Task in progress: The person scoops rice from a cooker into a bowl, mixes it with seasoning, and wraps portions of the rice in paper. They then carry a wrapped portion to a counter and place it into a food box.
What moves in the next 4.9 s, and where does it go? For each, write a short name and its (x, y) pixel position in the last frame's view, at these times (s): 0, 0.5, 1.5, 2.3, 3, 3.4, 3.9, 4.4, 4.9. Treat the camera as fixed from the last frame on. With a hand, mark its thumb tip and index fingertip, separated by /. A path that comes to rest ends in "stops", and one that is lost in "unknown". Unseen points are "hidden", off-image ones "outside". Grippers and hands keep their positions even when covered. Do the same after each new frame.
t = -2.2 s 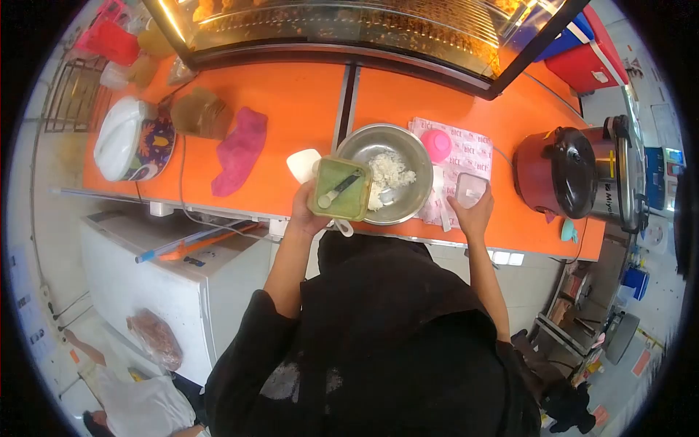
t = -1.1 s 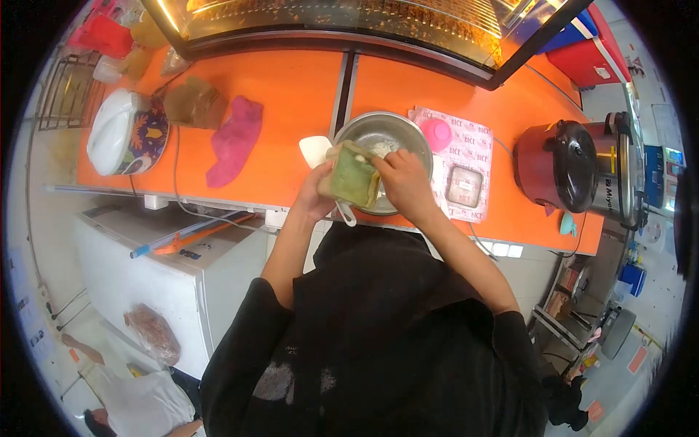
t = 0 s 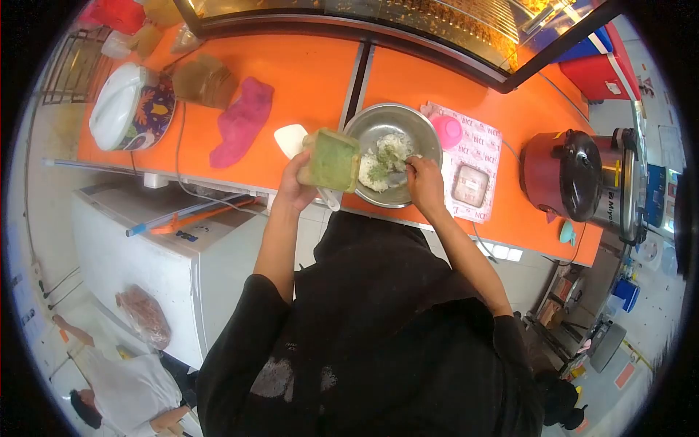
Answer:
square container of green seasoning: (331, 161) (349, 163) (393, 156) (382, 165) (413, 148) (405, 143) (395, 115) (412, 77) (422, 84)
clear square lid: (471, 186) (471, 186) (471, 186) (476, 182) (425, 153) (416, 146) (409, 114) (414, 73) (424, 82)
white rice paddle: (293, 142) (311, 143) (366, 128) (349, 137) (359, 136) (345, 132) (345, 115) (296, 180) (357, 147)
left hand: (306, 151)/(325, 144) (320, 150)/(340, 145) (362, 133)/(419, 137) (344, 148)/(385, 139) (382, 153)/(409, 130) (380, 160)/(401, 130) (362, 119)/(384, 108) (297, 166)/(326, 162) (358, 147)/(373, 144)
right hand: (411, 168)/(410, 163) (400, 166)/(397, 160) (422, 193)/(433, 195) (462, 182)/(506, 177) (399, 173)/(468, 132) (387, 168)/(458, 122) (386, 131)/(436, 88) (399, 79)/(436, 62) (387, 193)/(381, 164)

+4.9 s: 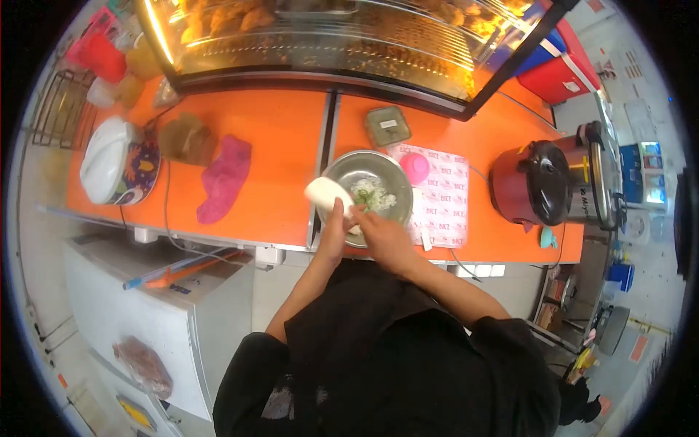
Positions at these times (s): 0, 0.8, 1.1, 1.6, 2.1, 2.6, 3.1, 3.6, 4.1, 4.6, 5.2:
white rice paddle: (332, 198) (376, 208) (363, 219) (378, 192) (384, 217) (398, 183) (371, 223) (391, 221) (380, 245) (389, 226) (401, 228)
steel bowl of white and green rice: (366, 197) (367, 203) (363, 202) (371, 204) (369, 199) (372, 200) (371, 193) (373, 205) (377, 206) (370, 198) (375, 202)
left hand: (333, 198)/(346, 193) (331, 207)/(330, 201) (331, 208)/(331, 210) (335, 207)/(332, 205) (333, 204)/(328, 201) (336, 203)/(332, 201) (333, 205)/(324, 199) (349, 229)/(354, 233) (342, 218)/(345, 222) (350, 227)/(351, 225) (344, 214)/(344, 218)
right hand: (364, 236)/(355, 211) (385, 232)/(386, 232) (363, 251)/(365, 251) (385, 220)/(386, 219) (396, 241)/(397, 235) (405, 209)/(405, 203) (386, 240)/(386, 237) (397, 240)/(402, 240) (391, 265)/(393, 262) (398, 244)/(400, 243) (401, 251)/(404, 252)

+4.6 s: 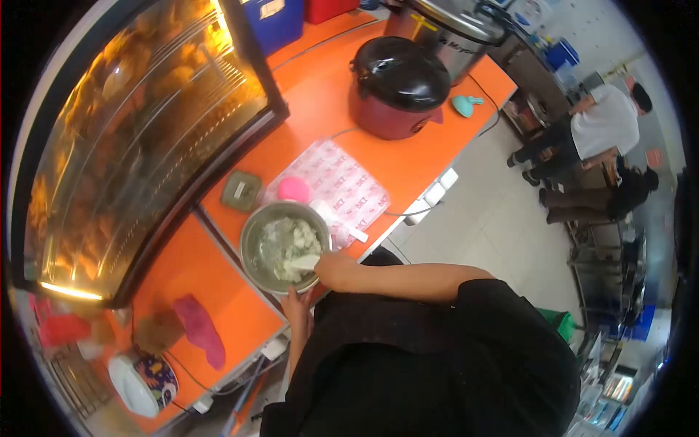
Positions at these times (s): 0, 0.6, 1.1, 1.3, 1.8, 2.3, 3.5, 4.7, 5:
white rice paddle: (306, 263) (320, 253) (322, 278) (312, 253) (295, 215) (312, 222) (516, 199) (531, 117) (525, 99)
steel bowl of white and green rice: (286, 248) (291, 247) (288, 248) (288, 249) (289, 247) (291, 245) (525, 191) (532, 95) (527, 79)
left hand: (290, 286)/(292, 281) (276, 283)/(281, 283) (285, 285)/(291, 280) (287, 284)/(290, 278) (289, 283)/(293, 276) (285, 280)/(286, 274) (518, 215)/(511, 207) (531, 104)/(524, 100) (531, 92)/(525, 91)
right hand: (326, 268)/(327, 264) (335, 269)/(339, 266) (332, 282)/(335, 277) (326, 261)/(327, 257) (303, 231)/(304, 224) (329, 239)/(328, 229) (540, 221)/(541, 210) (551, 116)/(548, 115) (545, 97)/(543, 99)

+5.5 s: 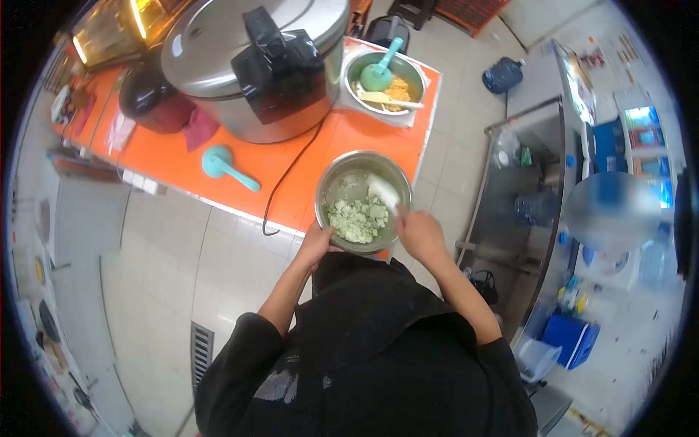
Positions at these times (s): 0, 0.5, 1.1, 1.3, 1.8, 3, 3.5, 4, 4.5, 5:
white rice paddle: (384, 194) (367, 157) (367, 157) (367, 157) (367, 157) (372, 146) (378, 162) (379, 175) (378, 175) (383, 134)
steel bowl of white and green rice: (364, 202) (354, 174) (364, 158) stops
steel bowl of orange rice with utensils: (384, 84) (384, 84) (365, 85) (380, 71) (300, 220) (281, 206) stops
teal rice mold scoop: (222, 164) (222, 164) (222, 164) (222, 164) (222, 164) (206, 165) (199, 203) (310, 209) (346, 172) (358, 149)
left hand: (334, 231)/(336, 220) (344, 211)/(337, 207) (331, 215)/(334, 209) (316, 243)/(320, 239) (320, 289)/(314, 288) (218, 172)/(209, 174) (215, 220)/(215, 219) (322, 232)/(322, 226) (355, 192)/(345, 188) (350, 166)/(338, 153)
right hand: (395, 226)/(399, 219) (420, 97)/(421, 90) (396, 83)/(393, 79) (418, 77)/(410, 71) (337, 203)/(331, 201) (396, 156)/(396, 153) (396, 166)/(401, 168) (391, 176)/(400, 176) (390, 173)/(398, 171) (408, 139)/(410, 141)

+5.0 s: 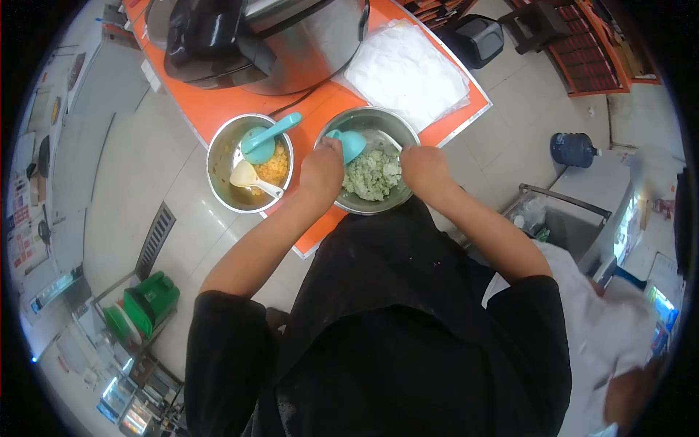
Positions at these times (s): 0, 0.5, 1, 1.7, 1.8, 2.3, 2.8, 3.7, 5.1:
white rice paddle: (391, 142) (381, 165) (369, 145) (370, 124) (364, 132) (385, 151) (355, 160) (374, 161) (380, 170)
teal rice mold scoop: (347, 146) (354, 176) (350, 171) (342, 187) (338, 191) (326, 184) (318, 177) (305, 169) (321, 158)
left hand: (330, 160)/(325, 139) (348, 199)/(337, 204) (343, 193)/(347, 198) (328, 210)/(335, 207) (322, 217)/(329, 209) (313, 213)/(319, 200) (314, 200)/(319, 186) (301, 199)/(304, 185) (316, 193)/(319, 177)
right hand: (412, 165)/(415, 168) (389, 194)/(392, 196) (401, 168)/(401, 164) (404, 138)/(398, 130) (394, 148)/(387, 136) (403, 147)/(411, 147) (380, 161)/(385, 160) (395, 158)/(396, 152) (374, 150)/(361, 147)

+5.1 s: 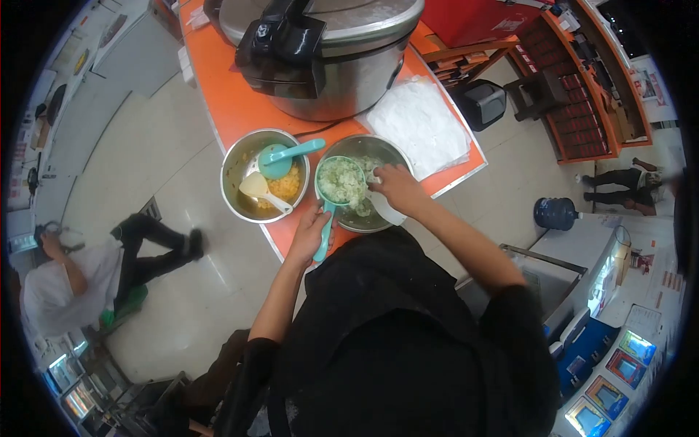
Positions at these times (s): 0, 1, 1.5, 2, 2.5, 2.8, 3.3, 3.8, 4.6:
white rice paddle: (386, 205) (385, 186) (377, 173) (378, 167) (365, 192) (357, 192) (359, 184) (391, 170) (367, 177)
teal rice mold scoop: (340, 184) (350, 176) (357, 179) (352, 176) (362, 187) (345, 194) (346, 187) (346, 192) (343, 182)
left hand: (329, 213)/(333, 200) (349, 205)/(356, 201) (356, 208)/(357, 198) (348, 206)/(339, 187) (350, 215)/(348, 200) (341, 222)/(344, 222) (340, 218)/(336, 199) (337, 223)/(338, 204) (335, 212)/(324, 188)
right hand: (384, 187)/(373, 182) (407, 201)/(407, 203) (394, 196)/(402, 206) (397, 186)/(396, 198) (388, 201)/(401, 207) (380, 206)/(385, 202) (382, 192)/(385, 213) (410, 175)/(390, 204) (378, 199)/(374, 207)

